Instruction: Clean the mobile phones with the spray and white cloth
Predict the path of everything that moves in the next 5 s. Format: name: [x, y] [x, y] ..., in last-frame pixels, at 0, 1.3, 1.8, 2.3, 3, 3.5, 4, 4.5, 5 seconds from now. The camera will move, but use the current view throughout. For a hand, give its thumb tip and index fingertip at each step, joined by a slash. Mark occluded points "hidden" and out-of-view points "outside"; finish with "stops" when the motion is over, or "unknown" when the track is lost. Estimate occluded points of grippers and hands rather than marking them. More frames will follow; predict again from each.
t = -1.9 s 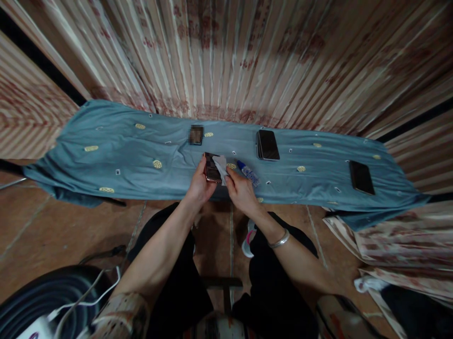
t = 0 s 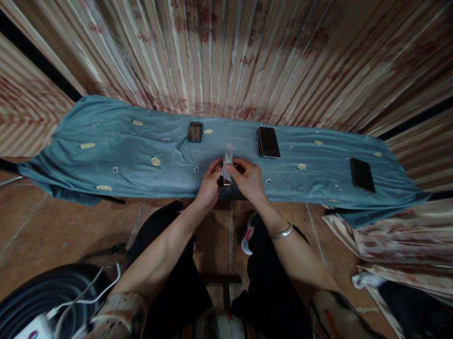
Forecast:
checkered flip phone: [226, 175] [229, 168] [230, 169] [224, 171] [217, 178] [214, 176] [207, 169] [213, 175] [215, 176]
small white cloth: [228, 161] [243, 151] [249, 145] [225, 150] [214, 161] [209, 160] [207, 165] [212, 159] [210, 159]
left hand: [224, 167]/[223, 161] [214, 161]/[236, 163] [216, 161]/[234, 163] [219, 161]/[229, 162] [213, 169]/[219, 166] [208, 168]/[218, 165] [198, 162]/[208, 161] [206, 165]/[214, 162] [209, 168]/[217, 163]
right hand: [226, 165]/[225, 163] [240, 160]/[241, 166] [248, 153]/[243, 154] [232, 169]/[225, 149] [223, 172]/[213, 160] [217, 171]/[209, 162] [215, 176]/[204, 167] [220, 169]/[210, 159] [220, 168]/[209, 158]

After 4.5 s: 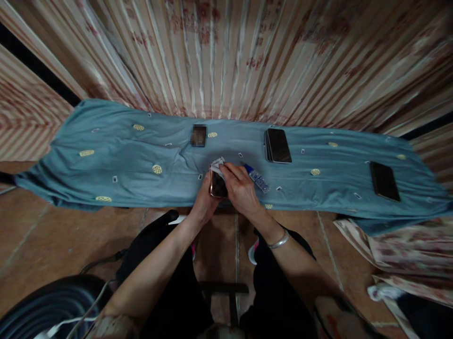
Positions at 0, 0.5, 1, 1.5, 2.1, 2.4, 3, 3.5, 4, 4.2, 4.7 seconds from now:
checkered flip phone: [219, 184] [220, 184] [214, 174] [211, 172] [224, 181] [227, 187] [225, 180] [218, 176] [234, 178] [236, 191] [232, 191]
small white cloth: [217, 166] [216, 167] [204, 180] [215, 176] [226, 170] [224, 169] [229, 169] [222, 183] [232, 182] [235, 174] [230, 174]
left hand: [211, 172]/[220, 169] [214, 176]/[222, 170] [204, 173]/[212, 166] [199, 165]/[214, 163] [211, 173]/[226, 172] [220, 176]/[231, 173] [213, 172]/[228, 171] [207, 170]/[222, 168] [228, 176]/[236, 173] [233, 180]/[237, 173] [229, 180]/[232, 175]
right hand: [227, 177]/[216, 165] [227, 176]/[214, 165] [214, 193]/[200, 183] [227, 186]/[213, 178] [236, 178]/[223, 169] [235, 179]/[223, 169] [239, 178]/[228, 169] [232, 196]/[218, 184] [240, 197]/[229, 181] [243, 189]/[233, 174] [237, 186]/[227, 171]

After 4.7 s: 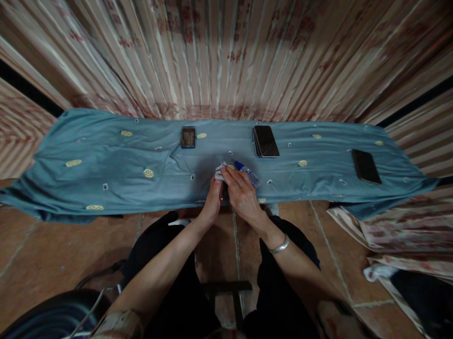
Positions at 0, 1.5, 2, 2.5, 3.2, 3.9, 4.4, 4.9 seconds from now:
checkered flip phone: [224, 188] [216, 166] [219, 167] [223, 174] [227, 183] [224, 178] [215, 171] [213, 169]
small white cloth: [221, 172] [222, 172] [213, 178] [218, 174] [223, 168] [227, 166] [221, 171] [215, 178]
left hand: [220, 178]/[223, 173] [204, 161]/[217, 157] [208, 165]/[217, 160] [219, 173]/[223, 167] [223, 173]/[228, 170] [212, 169]/[224, 167] [204, 166]/[217, 162] [201, 163]/[213, 161]
right hand: [229, 183]/[218, 170] [230, 182]/[218, 172] [223, 187]/[210, 174] [228, 182]/[216, 172] [232, 176]/[220, 165] [235, 175]/[225, 165] [229, 180]/[218, 171] [225, 185]/[214, 176]

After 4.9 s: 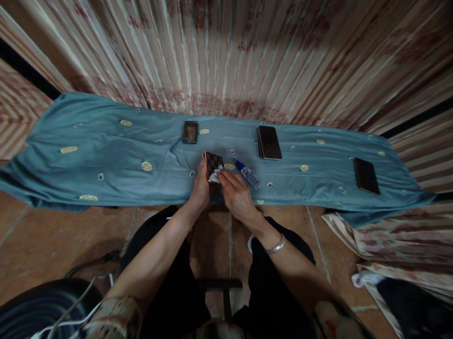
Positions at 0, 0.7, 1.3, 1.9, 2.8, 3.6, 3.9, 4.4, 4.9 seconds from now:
checkered flip phone: [213, 167] [221, 171] [226, 179] [228, 177] [213, 168] [216, 167] [212, 167] [212, 166] [217, 167]
small white cloth: [215, 176] [217, 174] [227, 167] [235, 169] [219, 173] [211, 176] [217, 174] [216, 173] [212, 175]
left hand: [202, 160]/[214, 159] [217, 170]/[219, 164] [224, 170]/[221, 162] [225, 170]/[223, 163] [202, 162]/[216, 161] [205, 163]/[215, 163] [200, 158]/[215, 157] [200, 160]/[213, 154] [206, 163]/[216, 162]
right hand: [224, 184]/[214, 174] [226, 185]/[214, 171] [235, 177]/[223, 163] [238, 173]/[230, 162] [228, 182]/[217, 171] [219, 184]/[209, 174] [221, 181]/[215, 172] [220, 181]/[212, 172] [214, 184]/[208, 173]

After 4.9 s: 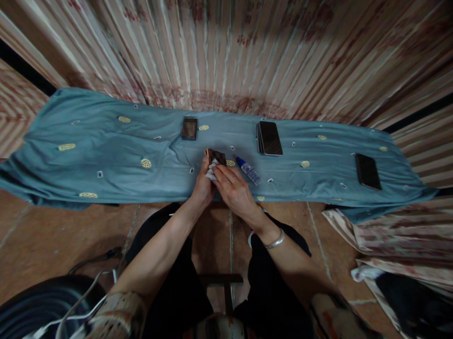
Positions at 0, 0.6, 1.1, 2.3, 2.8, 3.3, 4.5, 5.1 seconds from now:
checkered flip phone: [217, 163] [212, 164] [216, 163] [225, 174] [225, 171] [224, 167] [209, 168] [214, 168]
small white cloth: [212, 171] [218, 170] [216, 172] [231, 156] [233, 156] [239, 156] [224, 168] [208, 177]
left hand: [206, 159]/[216, 158] [201, 157]/[215, 152] [208, 156]/[217, 157] [229, 164]/[218, 161] [213, 159]/[215, 160] [210, 162]/[217, 162] [201, 158]/[211, 156] [215, 160]/[213, 164]
right hand: [215, 181]/[208, 169] [218, 179]/[214, 169] [216, 180]/[211, 169] [238, 171]/[225, 156] [239, 169]/[229, 155] [240, 168]/[232, 155] [227, 180]/[218, 170] [217, 186]/[204, 174]

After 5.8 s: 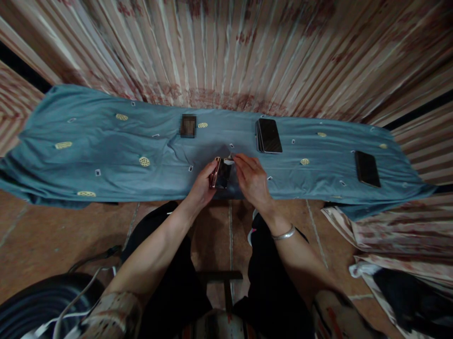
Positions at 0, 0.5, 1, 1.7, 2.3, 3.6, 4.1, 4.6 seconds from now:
checkered flip phone: [221, 174] [216, 170] [215, 169] [220, 176] [240, 180] [231, 185] [231, 184] [230, 188]
small white cloth: [229, 161] [217, 170] [217, 169] [227, 162] [260, 151] [231, 154] [235, 152] [231, 155]
left hand: [218, 160]/[221, 163] [207, 158]/[215, 161] [204, 159]/[218, 155] [209, 164]/[223, 162] [230, 175]/[241, 182] [224, 177]/[238, 177] [222, 175]/[239, 180] [223, 171]/[238, 177]
right hand: [238, 165]/[228, 158] [217, 182]/[213, 171] [217, 183]/[210, 171] [233, 170]/[226, 160] [261, 154]/[254, 155] [240, 165]/[230, 153] [244, 162]/[234, 155] [240, 166]/[228, 159]

